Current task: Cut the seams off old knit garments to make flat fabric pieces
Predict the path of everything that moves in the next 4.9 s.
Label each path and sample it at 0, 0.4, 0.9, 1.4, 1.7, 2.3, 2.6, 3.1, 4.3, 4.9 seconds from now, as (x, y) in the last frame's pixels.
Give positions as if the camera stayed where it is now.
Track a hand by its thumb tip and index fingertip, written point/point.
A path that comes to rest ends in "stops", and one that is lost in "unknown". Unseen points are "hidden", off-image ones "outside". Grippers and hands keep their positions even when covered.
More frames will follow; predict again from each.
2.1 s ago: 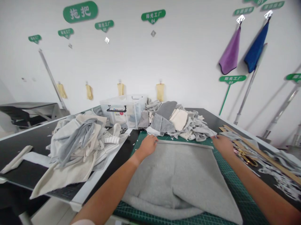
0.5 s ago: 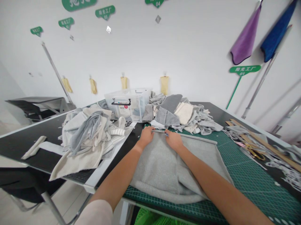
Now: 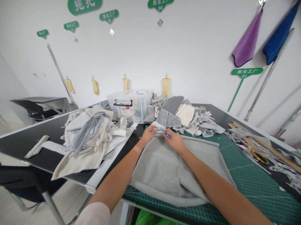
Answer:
right hand: (166, 135)/(165, 132) (165, 134)/(165, 136) (164, 135)/(164, 134) (166, 133)/(166, 138) (164, 134)/(165, 135) (163, 134)/(164, 135) (163, 134)/(164, 136) (162, 135)/(164, 135) (164, 133)/(164, 137) (164, 133)/(167, 138)

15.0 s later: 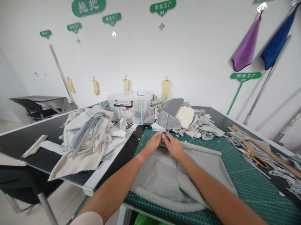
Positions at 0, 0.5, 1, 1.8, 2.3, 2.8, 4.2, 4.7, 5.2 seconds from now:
large grey knit fabric panel: (177, 173) (177, 173) (177, 174) (177, 175) (177, 170) (183, 175) (180, 172) (196, 147) (209, 148)
blue thread snips: (167, 137) (168, 138) (167, 136) (173, 132) (189, 130) (222, 144) hidden hidden hidden
left hand: (163, 134)/(162, 138) (163, 135)/(162, 139) (164, 135)/(163, 140) (161, 133)/(163, 136) (159, 132)/(161, 134) (160, 132)/(161, 135) (160, 125)/(160, 125) (146, 86)/(147, 84) (193, 71)/(200, 60)
right hand: (164, 136)/(165, 140) (164, 136)/(166, 138) (165, 136)/(165, 139) (172, 131)/(171, 136) (185, 128)/(186, 133) (217, 142)/(220, 148) (220, 152)/(220, 152) (253, 104)/(251, 106) unknown

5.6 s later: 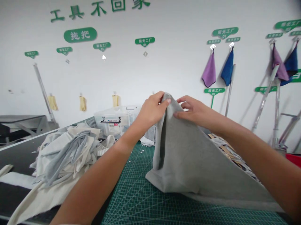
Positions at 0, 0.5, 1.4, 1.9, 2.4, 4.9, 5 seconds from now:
large grey knit fabric panel: (190, 156) (163, 128) (176, 125) (174, 121) (175, 144) (66, 143) (66, 143)
left hand: (169, 99)/(166, 103) (135, 71)/(135, 75) (125, 71)/(125, 77) (127, 71)/(128, 76) (138, 94)/(139, 96) (55, 144)/(47, 138) (72, 144)/(66, 139)
right hand: (174, 113)/(173, 107) (205, 137)/(204, 137) (246, 87)/(261, 79) (251, 89)/(254, 82) (217, 101)/(217, 94) (182, 152)/(183, 153) (178, 150)/(178, 152)

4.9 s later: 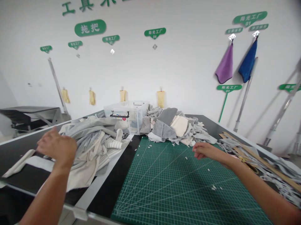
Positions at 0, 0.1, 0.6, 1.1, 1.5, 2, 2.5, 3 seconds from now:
small grey knit garment piece: (163, 130) (163, 130) (162, 129) (163, 134) (187, 157) (183, 152) (168, 143) (176, 146)
left hand: (71, 134)/(64, 128) (86, 134)/(80, 130) (120, 136)/(123, 132) (133, 143)/(139, 141) (171, 152)/(169, 142) (165, 140)/(170, 134) (167, 110)/(174, 107) (172, 106)/(181, 102)
right hand: (194, 150)/(194, 152) (189, 148)/(189, 150) (172, 134)/(174, 132) (174, 121)/(177, 123) (180, 119)/(181, 121) (184, 120)/(187, 122) (182, 125)/(180, 120) (178, 128)/(178, 115)

